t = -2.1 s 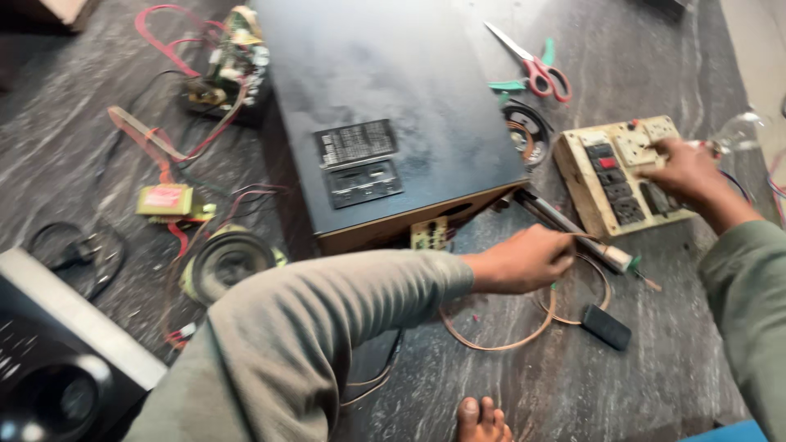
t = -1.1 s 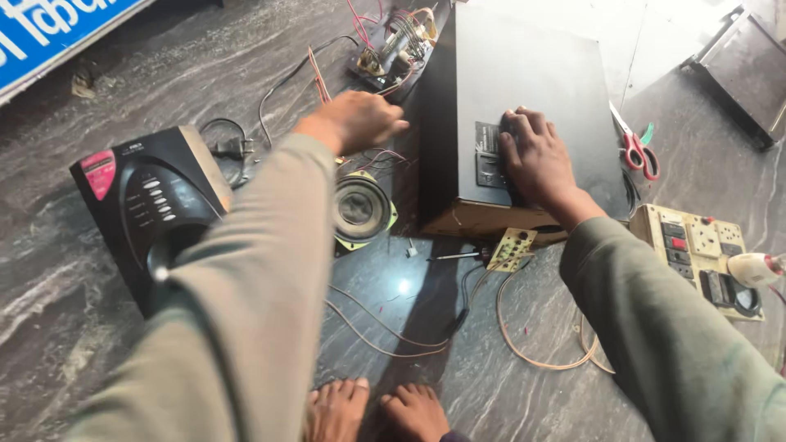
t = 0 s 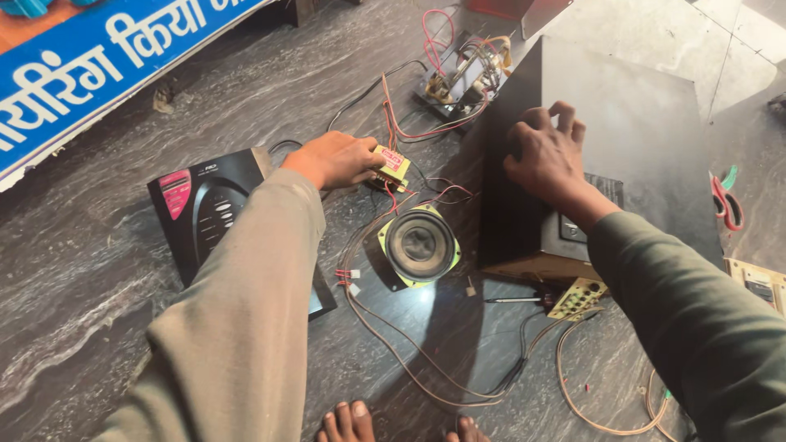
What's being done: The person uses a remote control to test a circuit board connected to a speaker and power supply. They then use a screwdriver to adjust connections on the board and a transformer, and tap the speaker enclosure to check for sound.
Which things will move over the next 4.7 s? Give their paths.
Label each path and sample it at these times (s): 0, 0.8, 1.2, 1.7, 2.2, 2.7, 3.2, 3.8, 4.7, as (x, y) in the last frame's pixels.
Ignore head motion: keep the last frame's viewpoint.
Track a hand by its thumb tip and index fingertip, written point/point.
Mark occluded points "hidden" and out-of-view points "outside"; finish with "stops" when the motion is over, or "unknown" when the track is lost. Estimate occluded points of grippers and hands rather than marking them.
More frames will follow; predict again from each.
left hand: (371, 179)/(374, 170) (354, 184)/(372, 167) (353, 192)/(366, 187) (325, 197)/(327, 197) (297, 198)/(304, 190) (328, 184)/(322, 182) (376, 164)/(371, 172) (386, 183)/(385, 176) (350, 188)/(346, 186)
right hand: (513, 162)/(515, 141) (505, 183)/(510, 157) (491, 180)/(495, 159) (474, 190)/(464, 158) (443, 167)/(427, 167) (441, 181)/(431, 173) (446, 181)/(448, 184) (447, 171)/(437, 155) (439, 160)/(436, 155)

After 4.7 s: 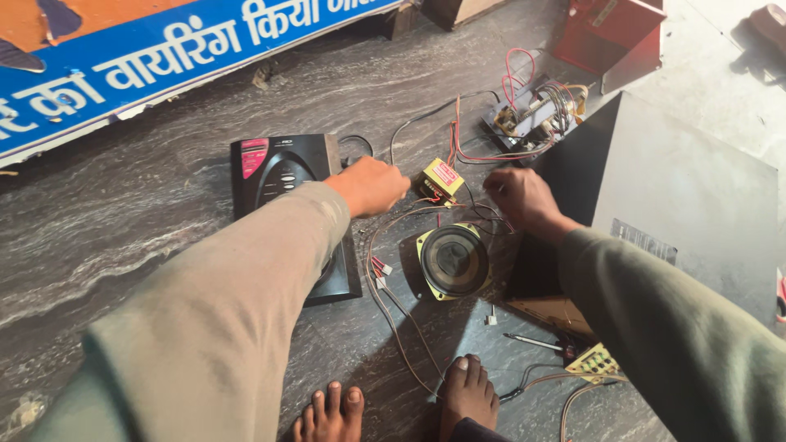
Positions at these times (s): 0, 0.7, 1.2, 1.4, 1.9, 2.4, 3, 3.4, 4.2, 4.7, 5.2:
thin red and black speaker wire: (486, 206) (468, 200) (464, 204) (465, 205) (465, 205) (461, 206) (458, 207) (484, 208) (488, 212) stops
left hand: (396, 196)/(393, 194) (367, 224)/(356, 207) (365, 224)/(358, 210) (365, 215)/(357, 207) (366, 203)/(362, 202) (365, 185)/(362, 183) (404, 181)/(396, 174) (488, 190)/(480, 180) (618, 259)/(630, 243) (641, 267)/(666, 242) (655, 261)/(655, 241)
right hand: (488, 191)/(487, 187) (475, 202)/(474, 198) (471, 203)/(473, 200) (472, 208)/(475, 204) (473, 206)/(469, 206) (473, 208)/(468, 201) (462, 206)/(465, 201) (490, 210)/(496, 200) (578, 294)/(621, 240) (649, 359)/(639, 279) (636, 352)/(685, 304)

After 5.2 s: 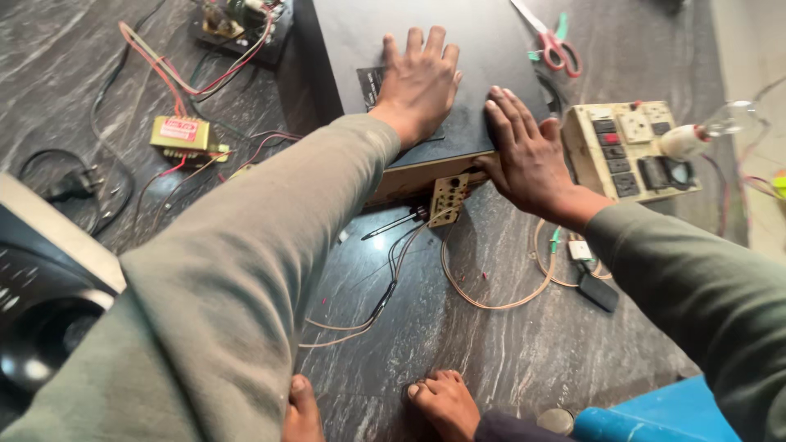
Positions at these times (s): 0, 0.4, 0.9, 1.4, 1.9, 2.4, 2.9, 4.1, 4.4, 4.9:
small cream and green circuit board: (448, 200) (448, 200) (444, 203) (439, 225) (424, 227) (431, 229) (437, 224) (413, 248) (409, 251) (404, 254)
red-handled screwdriver: (398, 222) (398, 222) (398, 222) (398, 222) (422, 213) (446, 203) (434, 204) (429, 216) (427, 209) (426, 202)
left hand: (454, 76)/(445, 58) (479, 182)/(535, 209) (396, 214)/(397, 196) (434, 257)/(420, 256) (381, 235)/(375, 215) (413, 213)/(419, 204) (403, 238)/(403, 234) (389, 223)/(386, 221) (387, 227)/(387, 225) (373, 206)/(372, 218)
right hand: (483, 164)/(491, 99) (489, 184)/(457, 170) (448, 197)/(429, 177) (434, 214)/(438, 192) (434, 203)/(426, 199) (429, 252)/(416, 219) (447, 205)/(438, 206) (428, 263)/(412, 227) (424, 247)/(409, 225) (412, 245)/(396, 229)

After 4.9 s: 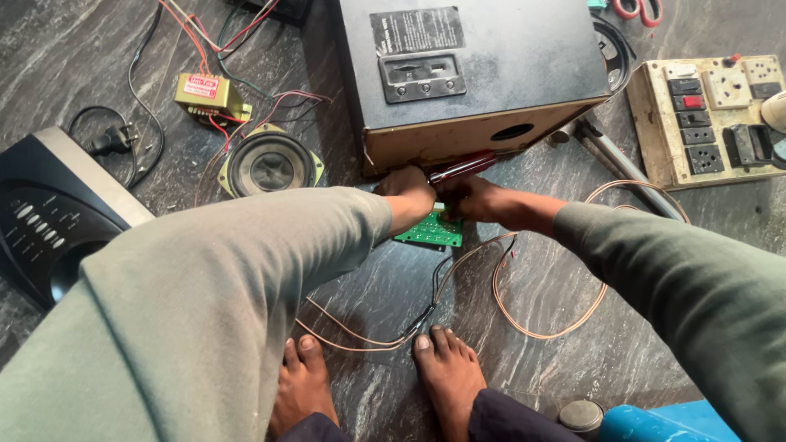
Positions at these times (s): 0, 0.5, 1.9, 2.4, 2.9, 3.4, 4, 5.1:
small cream and green circuit board: (431, 227) (429, 226) (438, 220) (435, 219) (451, 214) (446, 215) (432, 214) (432, 213)
red-handled screwdriver: (453, 171) (443, 178) (438, 177) (430, 176) (427, 173) (434, 174) (446, 170) (444, 170)
left hand: (410, 177)/(409, 190) (420, 200)/(419, 198) (426, 205)/(421, 204) (422, 202)/(420, 204) (424, 202)/(427, 207) (429, 213)/(429, 207) (417, 201)/(422, 193) (428, 191)/(419, 195)
right hand: (444, 219)/(429, 201) (438, 215)/(440, 212) (437, 207)/(436, 202) (446, 191)/(444, 191) (441, 178)/(436, 181) (456, 202)/(458, 186) (443, 201)/(441, 189) (445, 192)/(441, 184)

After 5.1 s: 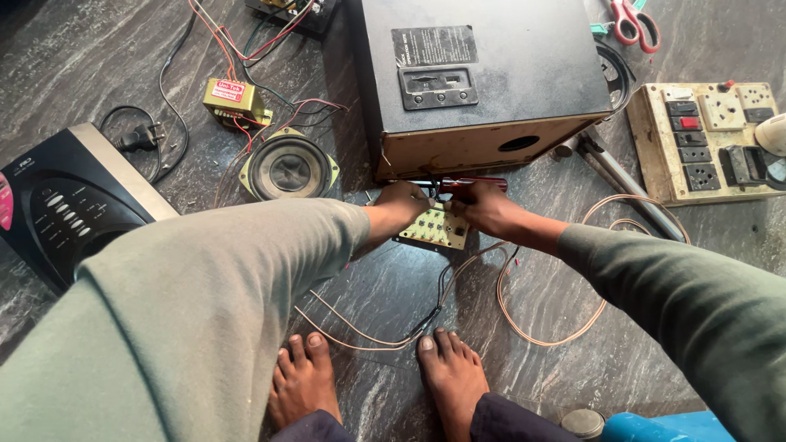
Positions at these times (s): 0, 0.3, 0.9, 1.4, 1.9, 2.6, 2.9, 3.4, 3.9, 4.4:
left hand: (433, 203)/(423, 207) (431, 207)/(423, 209) (425, 200)/(425, 202) (424, 199)/(424, 203) (434, 199)/(422, 205) (429, 194)/(422, 200) (426, 192)/(422, 196) (431, 194)/(420, 198) (428, 196)/(420, 199) (429, 186)/(421, 189)

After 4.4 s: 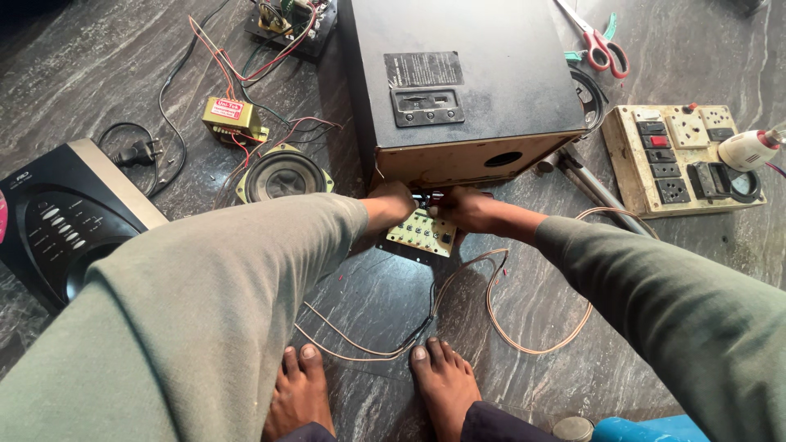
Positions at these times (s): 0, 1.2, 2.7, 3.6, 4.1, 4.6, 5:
left hand: (419, 202)/(411, 205) (410, 201)/(408, 205) (419, 211)/(407, 215) (411, 209)/(405, 216) (415, 217)/(407, 220) (429, 221)/(400, 220) (422, 219)/(401, 231)

